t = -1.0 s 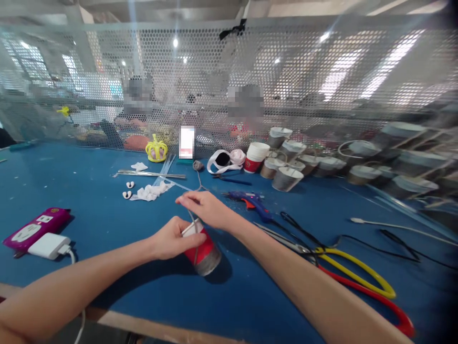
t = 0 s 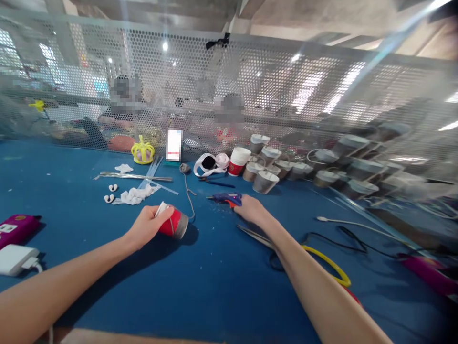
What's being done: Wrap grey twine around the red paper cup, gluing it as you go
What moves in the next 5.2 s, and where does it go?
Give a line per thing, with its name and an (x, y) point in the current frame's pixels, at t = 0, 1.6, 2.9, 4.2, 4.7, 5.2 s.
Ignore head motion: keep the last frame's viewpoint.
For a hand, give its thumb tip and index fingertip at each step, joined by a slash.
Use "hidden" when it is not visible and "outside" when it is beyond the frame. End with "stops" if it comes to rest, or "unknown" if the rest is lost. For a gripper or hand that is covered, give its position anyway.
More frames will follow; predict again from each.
blue hot glue gun: (230, 200) (207, 226) (203, 231) (204, 228) (201, 236) (200, 237)
right hand: (231, 203)/(233, 199) (207, 231)/(209, 239) (206, 231)/(213, 246) (206, 229)/(209, 243) (205, 241)/(213, 250) (205, 241)/(213, 251)

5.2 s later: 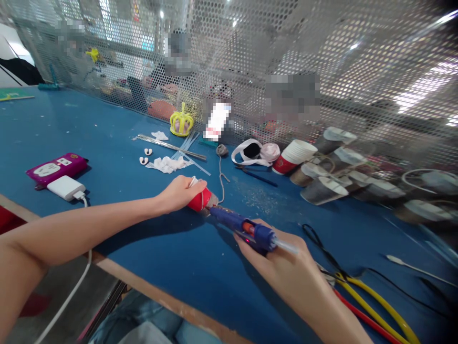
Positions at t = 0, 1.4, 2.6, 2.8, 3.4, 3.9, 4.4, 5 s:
blue hot glue gun: (246, 229) (258, 221) (263, 214) (263, 217) (259, 220) (245, 230) (248, 230) (254, 225)
right hand: (241, 233)/(249, 247) (250, 234)/(241, 232) (245, 220)/(263, 247) (244, 222)/(260, 247) (250, 235)/(243, 232) (243, 233)/(250, 249) (241, 232)/(247, 247) (248, 227)/(253, 244)

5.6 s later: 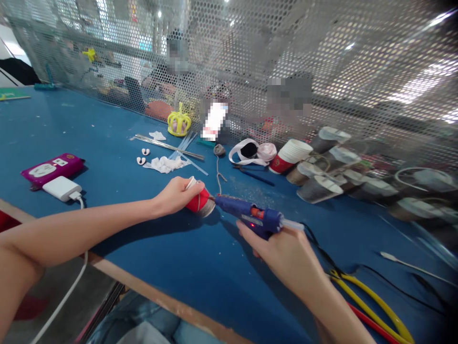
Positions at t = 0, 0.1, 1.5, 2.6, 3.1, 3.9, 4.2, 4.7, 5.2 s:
red paper cup wrapped with twine: (200, 199) (201, 200) (206, 199) (211, 216) (209, 216) (207, 215) (206, 216) (212, 224) (215, 224)
blue hot glue gun: (254, 214) (254, 212) (272, 187) (268, 201) stops
grey twine: (219, 181) (219, 181) (219, 181) (222, 180) (235, 204) (240, 203) (240, 203) (236, 207) (231, 208)
left hand: (203, 185)/(202, 200) (204, 185)/(201, 200) (205, 189)/(189, 204) (210, 212)/(194, 221) (215, 204)/(197, 218) (213, 198)/(198, 213) (214, 199)/(195, 213) (215, 208)/(199, 224) (214, 212)/(187, 223)
right hand: (244, 222)/(241, 230) (244, 226)/(238, 226) (265, 192)/(265, 203) (219, 201)/(214, 204) (245, 196)/(248, 193) (253, 188)/(259, 185) (253, 187)/(259, 184) (245, 188)/(250, 186) (234, 193)/(237, 193)

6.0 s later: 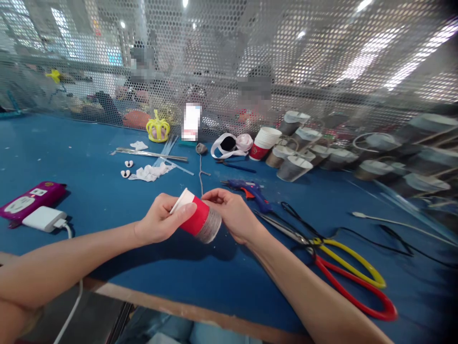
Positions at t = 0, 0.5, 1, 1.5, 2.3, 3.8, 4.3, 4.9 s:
red paper cup wrapped with twine: (199, 217) (194, 207) (188, 194) (189, 195) (190, 195) (196, 208) (197, 215) (191, 210)
grey twine: (202, 187) (200, 184) (198, 177) (199, 177) (200, 177) (200, 181) (197, 181) (216, 181)
left hand: (193, 205)/(177, 226) (190, 185)/(190, 204) (189, 181)/(190, 187) (192, 183)/(194, 188) (191, 185)/(196, 187) (201, 206)/(200, 214) (204, 215)/(192, 224) (193, 189)/(195, 210)
right hand: (200, 200)/(202, 199) (201, 200)/(200, 197) (200, 199)/(200, 199) (201, 201)/(203, 203) (203, 200)/(204, 204) (207, 190)/(195, 198) (207, 189)/(195, 184) (224, 169)/(224, 176)

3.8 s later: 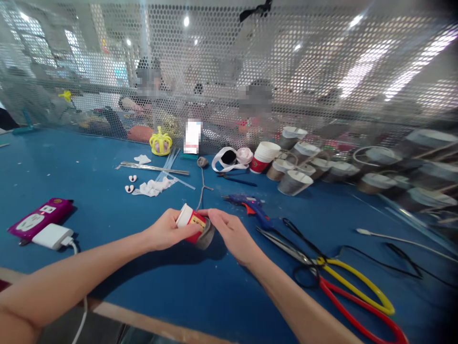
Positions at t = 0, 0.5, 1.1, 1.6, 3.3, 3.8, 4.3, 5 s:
red paper cup wrapped with twine: (197, 227) (198, 235) (193, 229) (187, 213) stops
blue hot glue gun: (248, 204) (248, 204) (248, 204) (248, 204) (234, 228) (234, 229) (233, 229) (232, 232)
grey twine: (201, 201) (197, 203) (217, 198) (204, 188) stops
left hand: (202, 226)/(201, 233) (205, 235)/(193, 243) (194, 209)/(196, 228) (185, 196)/(188, 214) (186, 197)/(190, 217) stops
right hand: (208, 210)/(196, 216) (207, 209)/(196, 204) (224, 186)/(224, 192) (253, 215)/(260, 216) (227, 234)/(230, 237) (228, 234)/(232, 239) (226, 234)/(231, 243) (226, 236)/(230, 245)

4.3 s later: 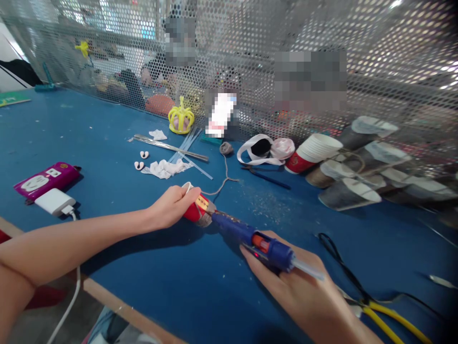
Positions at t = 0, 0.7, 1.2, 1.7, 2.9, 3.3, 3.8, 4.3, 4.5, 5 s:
blue hot glue gun: (258, 243) (254, 245) (264, 237) (264, 235) (265, 236) (265, 227) (266, 232) (265, 235) (265, 236) (263, 238)
left hand: (200, 188)/(200, 212) (200, 188)/(199, 211) (201, 191)/(197, 215) (201, 192)/(191, 216) (201, 193)/(195, 216) (202, 197)/(197, 216) (202, 196)/(199, 215) (202, 195)/(199, 216) (201, 195)/(200, 215) (201, 193)/(195, 217)
right hand: (245, 245)/(249, 257) (244, 247)/(248, 259) (251, 236)/(248, 250) (252, 235)/(248, 251) (250, 242)/(252, 258) (248, 233)/(257, 251) (251, 237)/(257, 255) (253, 241)/(260, 264) (254, 240)/(254, 261) (252, 240)/(252, 259)

